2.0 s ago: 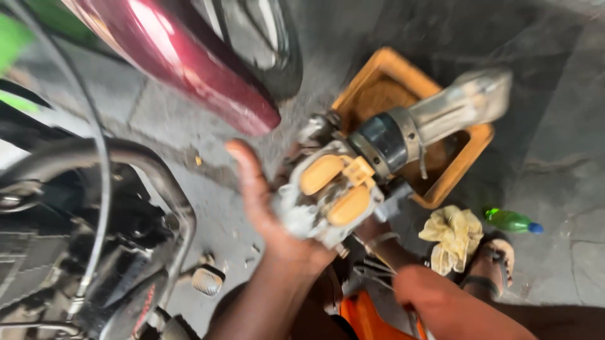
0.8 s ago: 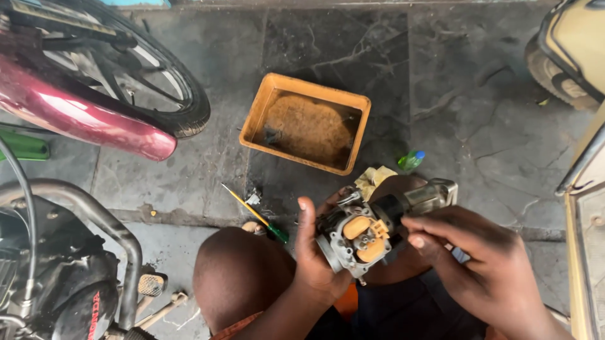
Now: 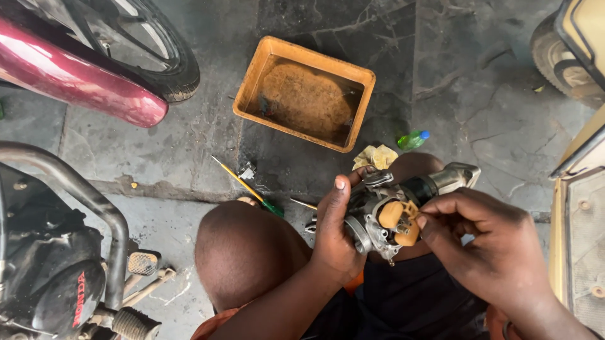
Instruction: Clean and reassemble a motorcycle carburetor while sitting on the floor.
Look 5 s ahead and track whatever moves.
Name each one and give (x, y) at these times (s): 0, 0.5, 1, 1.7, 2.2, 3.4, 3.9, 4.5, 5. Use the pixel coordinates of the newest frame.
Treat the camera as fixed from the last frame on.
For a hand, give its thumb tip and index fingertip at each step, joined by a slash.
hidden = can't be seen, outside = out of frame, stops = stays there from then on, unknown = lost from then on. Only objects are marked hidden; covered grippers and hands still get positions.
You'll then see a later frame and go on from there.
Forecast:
metal carburetor body: (389, 213) (388, 211) (373, 217) (366, 220) (373, 219) (346, 229) (359, 217) (355, 212) (363, 224)
yellow plastic carburetor float: (400, 223) (425, 234) (385, 239) (376, 222) (386, 222) (352, 233) (342, 220) (338, 215) (343, 227)
left hand: (335, 178)/(377, 170) (332, 175)/(371, 169) (337, 174)/(371, 171) (338, 176)/(368, 172) (337, 177)/(370, 173) (315, 231)/(315, 199) (354, 244)/(323, 198) (343, 234)/(320, 205) (345, 250)/(323, 219)
right hand: (427, 223)/(428, 212) (448, 220)/(450, 206) (435, 249)/(395, 231) (388, 230)/(376, 209) (418, 251)/(398, 206) (378, 253)/(346, 216) (387, 194)/(364, 185) (392, 197)/(379, 187) (398, 236)/(385, 222)

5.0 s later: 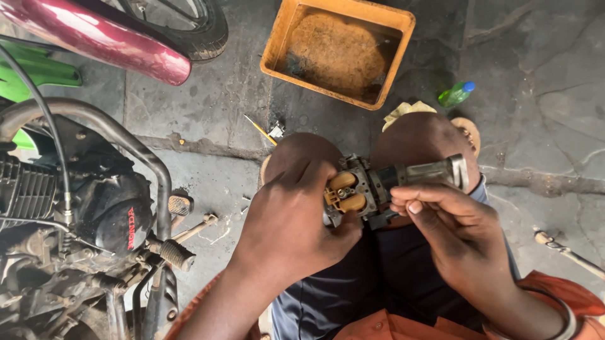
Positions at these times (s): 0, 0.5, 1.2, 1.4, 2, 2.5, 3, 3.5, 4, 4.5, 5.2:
metal carburetor body: (364, 189) (364, 190) (370, 196) (370, 196) (370, 196) (370, 196) (370, 196) (370, 196) (370, 196) (348, 197) (355, 191)
yellow plastic carburetor float: (346, 192) (343, 175) (350, 173) (347, 172) (339, 185) (333, 192) (353, 182) (358, 175) (371, 174) (363, 177) (338, 193)
small metal float needle valve: hidden (401, 185) (373, 186) (360, 188) (356, 205) (353, 219) hidden hidden hidden hidden hidden
left hand: (346, 215)/(326, 182) (342, 197)/(324, 164) (337, 198)/(349, 152) (331, 197)/(346, 158) (314, 208)/(346, 168) (299, 214)/(347, 180) (330, 203)/(356, 170) (338, 197)/(354, 170) (373, 202)/(360, 161) (366, 203)/(344, 158) (336, 216)/(322, 174)
right hand: (412, 208)/(399, 193) (403, 198)/(404, 175) (380, 195)/(388, 182) (369, 200)/(379, 185) (436, 320)/(436, 308) (361, 225)/(372, 208) (357, 204)/(370, 191) (352, 200)/(360, 189) (370, 203)/(382, 183) (407, 163)/(413, 156) (407, 163)/(412, 159)

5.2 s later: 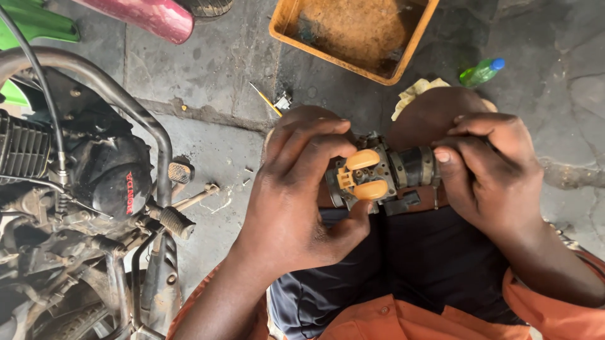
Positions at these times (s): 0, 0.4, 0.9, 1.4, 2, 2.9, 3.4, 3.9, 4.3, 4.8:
left hand: (359, 201)/(349, 154) (359, 204)/(344, 150) (364, 200)/(345, 147) (360, 200)/(344, 150) (360, 199)/(345, 153) (354, 204)/(339, 158) (361, 223)/(337, 163) (355, 228)/(344, 182) (355, 235)/(343, 186) (335, 194)/(337, 182)
right hand: (438, 146)/(444, 142) (437, 145)/(444, 141) (438, 144)/(446, 143) (438, 145)/(449, 146) (442, 144)/(454, 146) (440, 146)/(452, 145) (443, 147)/(454, 145) (445, 150)/(456, 144) (445, 150)/(457, 143) (449, 150)/(461, 141)

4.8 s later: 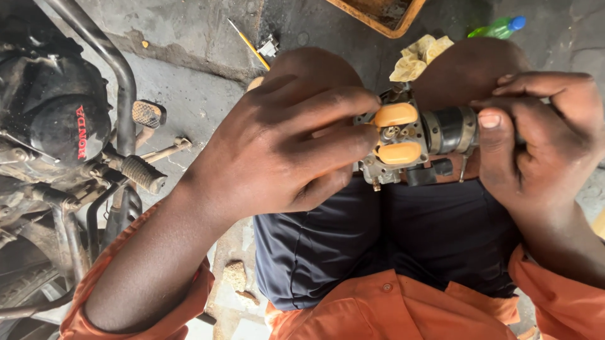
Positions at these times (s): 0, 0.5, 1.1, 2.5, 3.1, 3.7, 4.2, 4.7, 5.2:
metal carburetor body: (411, 137) (410, 141) (402, 151) (406, 152) (412, 152) (419, 151) (418, 157) (419, 156) (404, 152)
yellow plastic carburetor float: (397, 134) (396, 140) (398, 142) (407, 149) (410, 151) (420, 150) (412, 157) (413, 156) (405, 149)
left hand: (354, 159)/(361, 143) (350, 164)/(360, 152) (364, 167)/(363, 146) (373, 165)/(373, 110) (369, 161)/(372, 112) (370, 152)/(372, 112) (370, 175)/(378, 139) (376, 181)/(367, 150) (378, 177)/(367, 140)
right hand: (480, 116)/(490, 108) (437, 160)/(452, 93) (395, 176)/(406, 125) (412, 189)/(432, 147) (420, 192)/(440, 150) (434, 186)/(456, 145) (430, 196)/(444, 159) (438, 193)/(448, 152) (427, 185)/(423, 121)

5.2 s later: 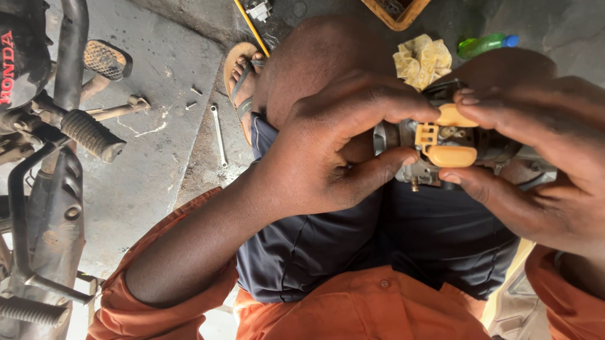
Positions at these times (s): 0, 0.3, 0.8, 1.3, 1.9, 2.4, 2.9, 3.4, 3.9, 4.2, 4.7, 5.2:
metal carburetor body: (448, 139) (450, 135) (447, 135) (448, 138) (442, 144) (433, 140) (440, 145) outside (462, 12) outside (420, 5) (430, 5)
yellow plastic carburetor float: (450, 136) (450, 132) (445, 132) (447, 135) (442, 135) (433, 140) (459, 109) outside outside outside outside outside
left hand: (418, 162)/(428, 118) (419, 162)/(425, 113) (418, 161)/(421, 117) (423, 163)/(427, 123) (418, 161)/(422, 112) (406, 162)/(421, 107) (443, 137)/(443, 96) (557, 1)/outside outside outside outside outside
right hand: (451, 177)/(471, 110) (454, 174)/(464, 104) (455, 169)/(452, 102) (446, 172)/(450, 115) (428, 168)/(438, 126) (421, 180)/(432, 136) (407, 200)/(456, 109) (496, 184)/outside (519, 103)/outside (476, 43)/outside (492, 3)/outside (465, 2)/outside

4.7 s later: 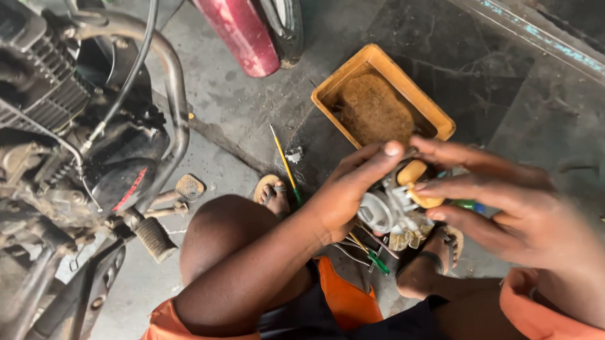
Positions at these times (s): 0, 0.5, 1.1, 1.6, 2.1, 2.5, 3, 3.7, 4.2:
metal carburetor body: (399, 198) (407, 194) (401, 199) (400, 187) (403, 184) (405, 186) (405, 184) (406, 184) (402, 188)
yellow plastic carburetor float: (419, 184) (424, 185) (415, 189) (440, 172) (486, 227) (475, 221) (474, 221) (472, 221) hidden
left hand: (392, 146)/(414, 156) (386, 138)/(409, 157) (386, 145)/(402, 156) (382, 144)/(396, 149) (388, 146)/(397, 153) (391, 149)/(400, 156) (391, 147)/(401, 154) (391, 146)/(404, 154) (390, 148)/(401, 160)
right hand: (439, 217)/(422, 190) (422, 214)/(423, 155) (413, 219)/(410, 174) (440, 198)/(449, 167) (439, 208)/(437, 185) (427, 209)/(426, 188) (429, 206)/(427, 183) (423, 198)/(426, 183) (424, 204)/(422, 190)

